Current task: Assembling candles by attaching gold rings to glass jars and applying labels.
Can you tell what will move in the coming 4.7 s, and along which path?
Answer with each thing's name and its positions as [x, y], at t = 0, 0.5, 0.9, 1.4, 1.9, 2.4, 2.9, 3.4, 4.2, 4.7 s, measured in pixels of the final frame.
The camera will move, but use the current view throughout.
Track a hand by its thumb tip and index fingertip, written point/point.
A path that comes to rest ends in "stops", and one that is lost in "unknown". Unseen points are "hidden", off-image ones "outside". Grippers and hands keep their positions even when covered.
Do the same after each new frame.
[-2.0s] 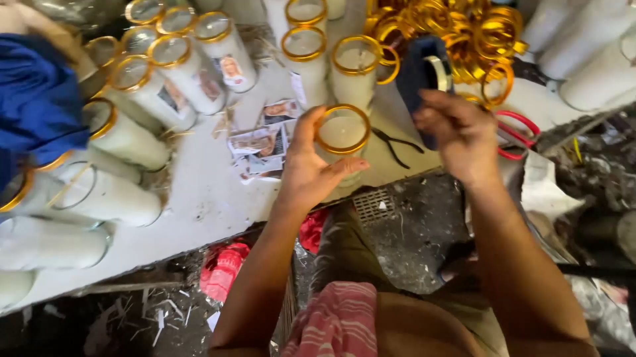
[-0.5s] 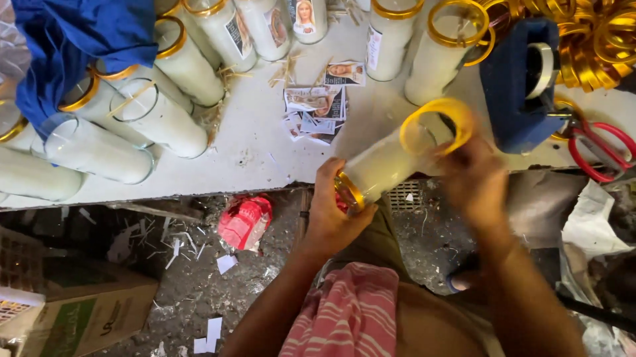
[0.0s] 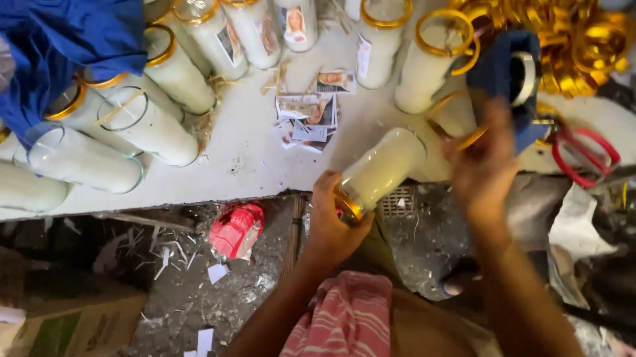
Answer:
white glass jar candle with gold rim: [380, 173] [383, 166] [381, 167] [384, 172] [391, 173] [393, 174] [387, 171] stops
gold ring: [457, 121] [378, 168] [428, 118] [386, 166] [469, 108] [417, 142] [448, 128] [382, 175] [431, 132] [413, 145]
left hand: [373, 215]/[342, 176] [373, 208]/[342, 171] [374, 211]/[346, 172] [370, 213]/[351, 177] [373, 213]/[361, 187] [373, 211]/[361, 185] [383, 211]/[348, 177] [380, 206]/[341, 173] stops
right hand: [423, 137]/[444, 103] [392, 192]/[404, 162] [409, 134]/[442, 97] [378, 191]/[388, 149] [453, 120]/[494, 86] [410, 166]/[430, 122] [438, 152]/[481, 110] [382, 198]/[396, 169] [421, 151]/[464, 116] [397, 162]/[414, 170]

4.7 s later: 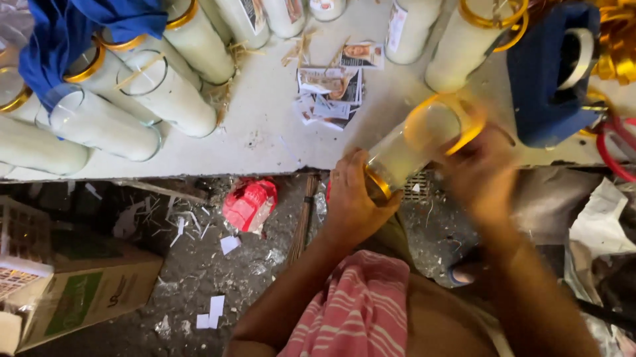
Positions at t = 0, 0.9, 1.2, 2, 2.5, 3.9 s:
white glass jar candle with gold rim: [407, 151] [416, 156] [413, 158] [405, 152] [401, 150] [437, 99]
gold ring: [444, 125] [426, 139] [442, 130] [476, 118] [434, 139] hidden
left hand: [397, 193]/[364, 152] [399, 199]/[383, 163] [399, 199]/[385, 163] [401, 198]/[357, 154] [398, 191]/[354, 153] [459, 131]/[423, 54]
right hand: [425, 143]/[442, 152] [424, 159]/[449, 116] [418, 149]/[432, 116] [467, 138]/[497, 108] [433, 171]/[445, 149] [462, 96]/[473, 63]

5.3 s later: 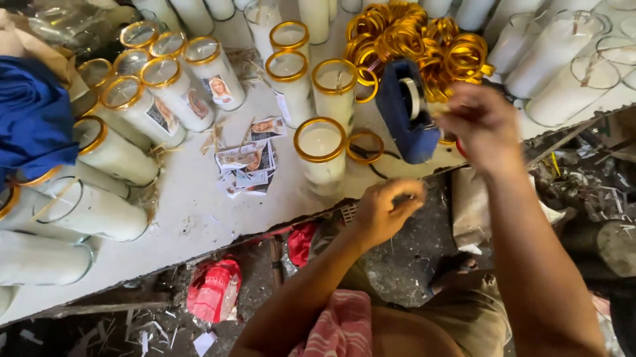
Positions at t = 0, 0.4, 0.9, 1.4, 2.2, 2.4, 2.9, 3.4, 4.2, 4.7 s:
white glass jar candle with gold rim: [322, 157] [322, 157] [322, 157] [322, 157] [322, 157] [322, 157] [322, 157] [331, 162] [328, 167] [328, 171]
left hand: [421, 200]/[423, 193] [446, 183]/[459, 163] [441, 191]/[440, 166] [419, 198]/[411, 169] [277, 149]/[280, 144] [295, 131]/[296, 127] [348, 164]/[315, 143] [336, 178]/[312, 161] [341, 191]/[320, 127] [336, 187]/[335, 132]
right hand: [443, 118]/[451, 90] [510, 240]/[514, 227] [431, 139]/[426, 128] [428, 162]/[429, 138] [401, 192]/[402, 165] [397, 193]/[395, 167] [378, 222]/[378, 193] [358, 147]/[346, 129] [351, 153]/[361, 152] [354, 202]/[348, 191]

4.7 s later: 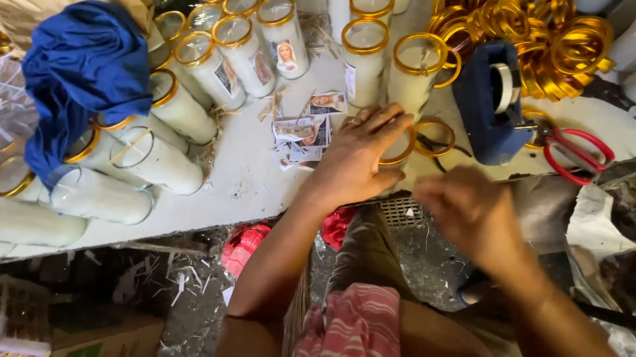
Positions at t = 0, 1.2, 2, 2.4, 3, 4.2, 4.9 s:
gold ring: [433, 137] [433, 137] [430, 135] [420, 132] stops
small black pliers: [440, 150] hidden [454, 146] [435, 186] [511, 176] [442, 170] [425, 163]
left hand: [399, 177]/[412, 118] [409, 184]/[378, 128] [381, 189]/[376, 148] [375, 186]/[369, 156] [377, 185]/[374, 149] [386, 185]/[374, 154] [385, 185]/[374, 152]
right hand: [419, 197]/[415, 185] [434, 152]/[429, 134] [481, 151]/[471, 138] [446, 200]/[438, 179] [523, 193]/[516, 175] [434, 187]/[443, 158] [425, 186]/[427, 159]

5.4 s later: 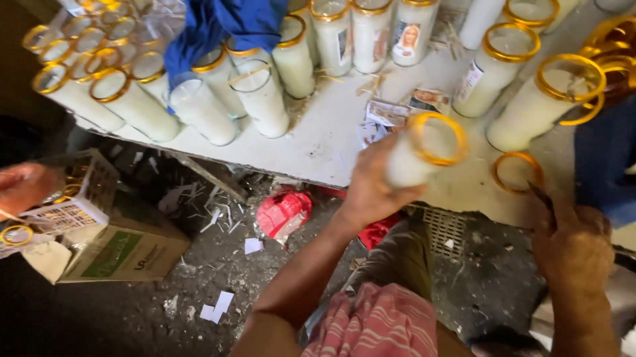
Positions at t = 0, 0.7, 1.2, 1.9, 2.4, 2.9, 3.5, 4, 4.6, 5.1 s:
white glass jar candle with gold rim: [421, 152] [323, 85] stops
small black pliers: [544, 201] [539, 183] stops
white glass jar candle: [261, 98] [261, 98] [252, 90] [454, 151] [482, 152] [490, 154] [494, 155] [484, 161] [493, 157] [502, 158]
red-handled scissors: outside outside outside outside outside [563, 189] outside outside outside outside
gold ring: outside outside outside outside outside outside outside outside outside [521, 140]
thin wooden wick stick: [249, 74] [249, 74] [331, 98] [464, 136] [497, 136] [503, 142] outside hidden hidden hidden
left hand: [426, 185]/[410, 138] [330, 111]/[288, 85] [275, 103]/[235, 91] [464, 183]/[435, 133] [478, 191]/[457, 134] [489, 194]/[466, 140] [489, 195]/[463, 139] [493, 198]/[462, 139] [498, 197]/[473, 141] [511, 175]/[497, 104]
right hand: [544, 218]/[554, 201] [540, 190]/[548, 174] [539, 197]/[547, 172] outside outside [559, 205]/[562, 166] outside outside outside [539, 169]/[528, 149]

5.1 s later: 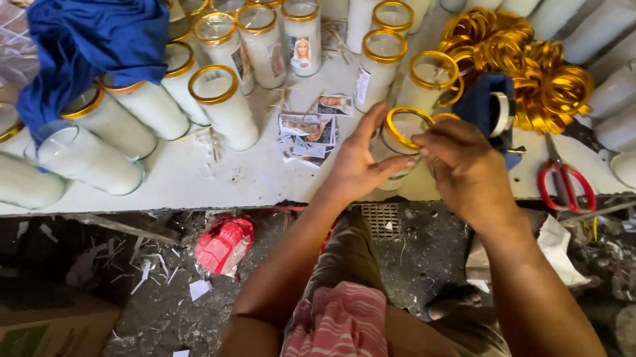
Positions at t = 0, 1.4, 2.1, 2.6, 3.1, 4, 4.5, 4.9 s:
left hand: [411, 161]/[385, 101] [415, 169]/[391, 114] [516, 218]/[530, 197] [506, 228]/[509, 197] [480, 202]/[480, 180] [371, 128]/[376, 124] [432, 150]/[397, 102] [432, 149]/[403, 104]
right hand: [430, 151]/[417, 136] [518, 130]/[526, 121] [559, 247]/[567, 227] [508, 159]/[520, 144] [497, 181]/[504, 151] [482, 189]/[491, 165] [466, 202]/[474, 176] [465, 199]/[482, 170]

